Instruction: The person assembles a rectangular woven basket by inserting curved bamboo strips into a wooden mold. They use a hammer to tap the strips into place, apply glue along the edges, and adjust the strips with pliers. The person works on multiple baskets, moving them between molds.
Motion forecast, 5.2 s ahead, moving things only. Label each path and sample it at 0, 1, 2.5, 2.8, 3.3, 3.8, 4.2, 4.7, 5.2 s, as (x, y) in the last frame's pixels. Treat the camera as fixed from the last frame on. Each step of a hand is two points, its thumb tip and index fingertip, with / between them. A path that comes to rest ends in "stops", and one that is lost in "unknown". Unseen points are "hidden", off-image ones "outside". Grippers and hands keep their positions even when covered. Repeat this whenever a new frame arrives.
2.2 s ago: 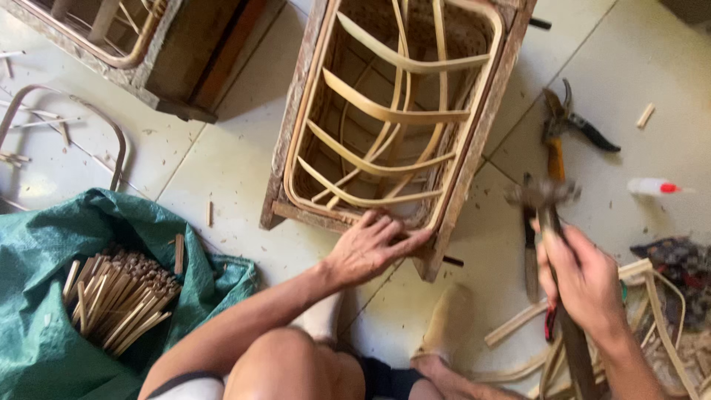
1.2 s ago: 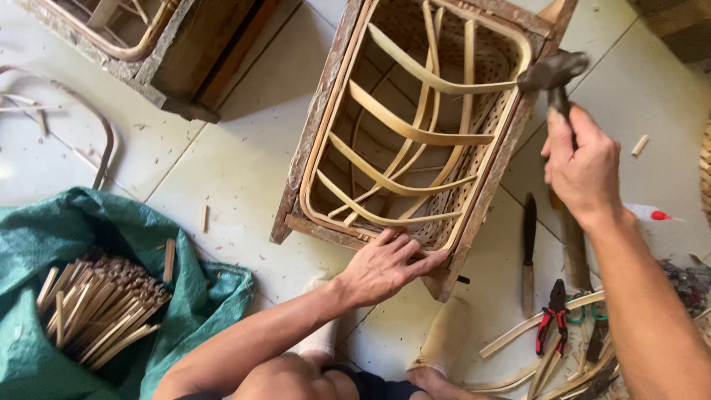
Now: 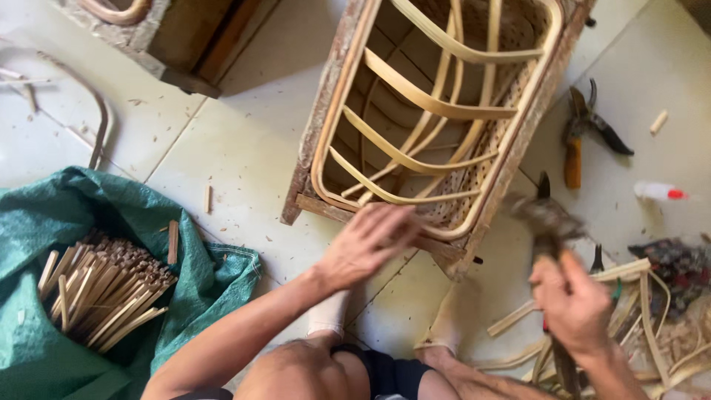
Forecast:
claw hammer with wooden handle: (554, 283) (544, 378) (422, 102) (392, 92) (450, 37) (582, 312) (531, 316) (465, 234) (465, 234)
small glue bottle with red cap: (659, 191) (659, 191) (659, 191) (659, 191) (659, 191) (659, 191) (659, 191) (659, 191) (640, 157)
left hand: (396, 245)/(419, 226) (363, 233)/(354, 187) (335, 166)/(292, 114) (324, 149)/(309, 133) (321, 153)/(308, 135) (316, 169)/(299, 151) (318, 172)/(294, 162) (283, 202)/(261, 149) (488, 5)/outside
right hand: (546, 259)/(539, 267) (467, 292)/(468, 259) (395, 68)/(389, 43) (383, 92)/(375, 65) outside/(420, 4) (497, 286)/(511, 278) (465, 292)/(479, 285) (571, 216)/(596, 220) (571, 214)/(592, 214)

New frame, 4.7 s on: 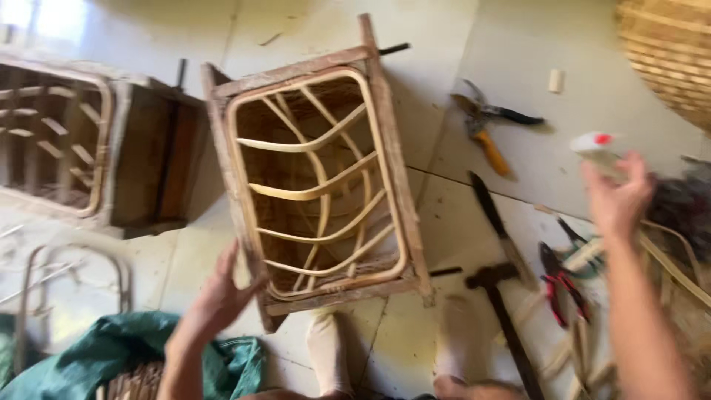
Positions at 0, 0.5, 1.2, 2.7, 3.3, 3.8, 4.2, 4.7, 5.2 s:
small glue bottle with red cap: (592, 142) (544, 122) (475, 92) (334, 36) (305, 43) (286, 42) (347, 18) (365, 16) (376, 19)
left hand: (273, 278)/(246, 245) (373, 46)/(370, 7) (393, 8)/outside (265, 139)/(226, 111) (266, 139)/(232, 115) (265, 137)/(230, 114) (270, 137)/(234, 112) (265, 136)/(229, 107) (263, 138)/(226, 108)
right hand: (592, 170)/(624, 162) (592, 168)/(622, 156) (455, 117)/(469, 100) (352, 41)/(353, 22) (327, 50)/(325, 29) (306, 49)/(303, 29) (365, 35)/(363, 6) (384, 28)/(381, 2) (394, 26)/(394, 9)

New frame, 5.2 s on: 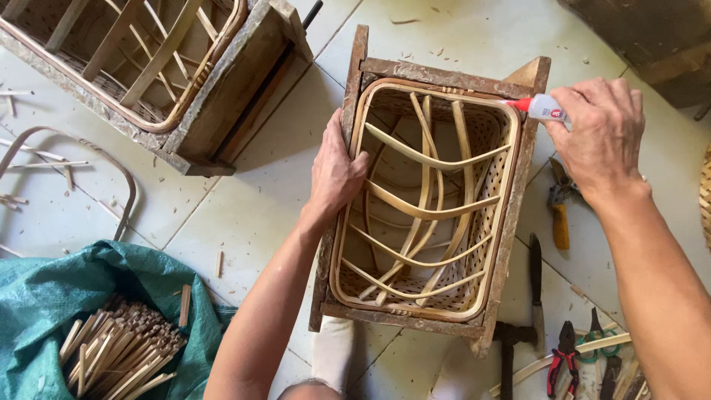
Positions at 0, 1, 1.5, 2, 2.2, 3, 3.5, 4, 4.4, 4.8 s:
small glue bottle with red cap: (540, 107) (520, 201) (514, 242) (506, 291) (504, 312) (503, 363) (514, 363) (500, 349) (482, 348) (463, 345)
left hand: (362, 154)/(335, 106) (360, 156)/(342, 105) (362, 153)/(340, 101) (361, 160)/(341, 109) (361, 160)/(343, 111) (369, 146)/(349, 126) (341, 275)/(326, 227) (340, 306)/(316, 267) (342, 307)/(318, 265) (326, 301)/(316, 267)
right hand: (544, 118)/(556, 105) (519, 200)/(510, 208) (512, 236)/(504, 245) (504, 287)/(497, 295) (502, 317)/(496, 313) (501, 363)/(494, 364) (512, 380)/(528, 352) (511, 372)/(513, 341) (494, 366)/(493, 336) (472, 365)/(472, 332)

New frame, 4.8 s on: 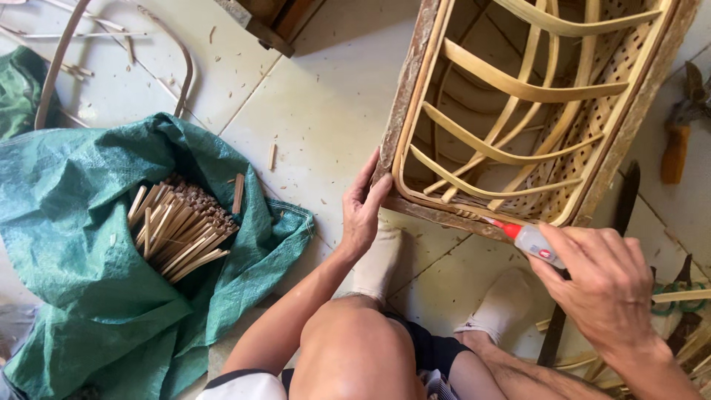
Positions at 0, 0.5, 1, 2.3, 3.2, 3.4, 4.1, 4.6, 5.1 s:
small glue bottle with red cap: (533, 241) (507, 229) (475, 221) (401, 115) (419, 47) (421, 44) outside outside outside
left hand: (389, 181)/(379, 148) (377, 174)/(379, 151) (366, 171)/(374, 153) (395, 182)/(372, 153) (397, 181)/(376, 153) (399, 180)/(378, 152) stops
right hand: (537, 262)/(549, 228) (511, 247)/(516, 215) (479, 234)/(485, 205) (419, 104)/(396, 86) (436, 34)/(415, 19) (437, 35)/(421, 16) outside outside outside

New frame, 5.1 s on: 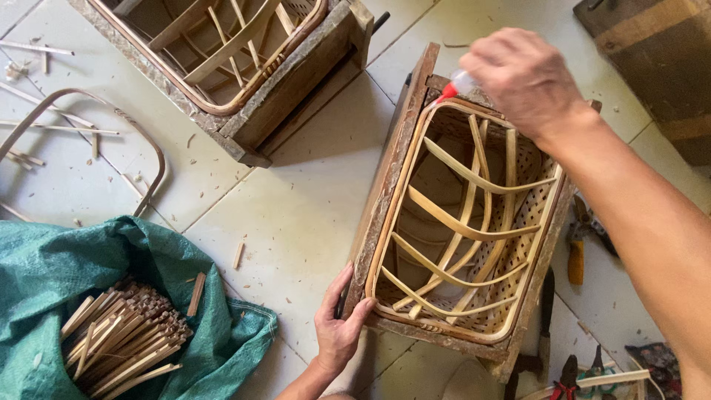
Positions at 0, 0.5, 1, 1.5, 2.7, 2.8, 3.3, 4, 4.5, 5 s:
small glue bottle with red cap: (460, 84) (473, 85) (495, 88) (501, 101) (551, 130) (557, 131) (598, 156) (605, 169) (564, 244) (563, 234)
left hand: (369, 301)/(350, 269) (370, 300)/(352, 267) (369, 300)/(351, 267) (368, 298)/(351, 266) (367, 295)/(352, 263) (367, 294)/(352, 263) (363, 294)/(349, 262) (356, 294)/(345, 264) (356, 291)/(344, 261) (352, 295)/(341, 266)
right hand: (476, 66)/(472, 61) (488, 70)/(482, 63) (508, 90)/(509, 72) (514, 108)/(517, 92) (560, 143)/(569, 129) (565, 145)/(575, 132) (591, 167)/(609, 153) (604, 176)/(619, 167) (568, 246)/(551, 247) (564, 235)/(551, 241)

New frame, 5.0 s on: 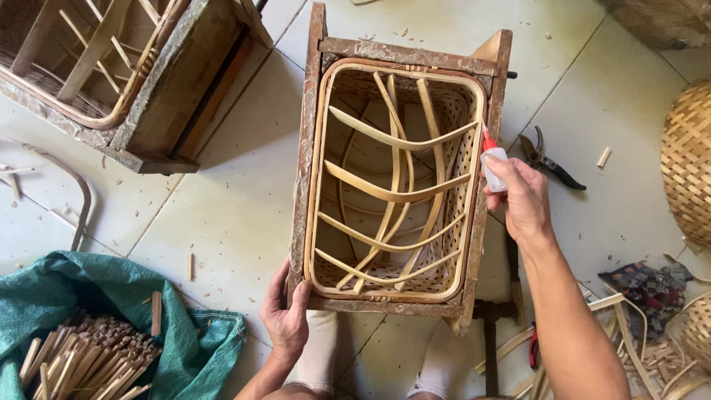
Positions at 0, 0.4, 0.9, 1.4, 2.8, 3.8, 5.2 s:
small glue bottle with red cap: (494, 163) (487, 205) (484, 268) (478, 322) (487, 328) (430, 309) (361, 304)
left hand: (305, 284)/(288, 259) (304, 285)/(288, 260) (306, 289)/(288, 262) (304, 292)/(286, 267) (324, 303)/(296, 256) (307, 288)/(288, 253) (279, 275)/(284, 255)
right hand: (493, 164)/(487, 174) (490, 206)/(485, 211) (483, 271)/(478, 274) (475, 324)/(472, 323) (493, 344)/(496, 314) (441, 328)/(437, 297) (369, 322)/(366, 292)

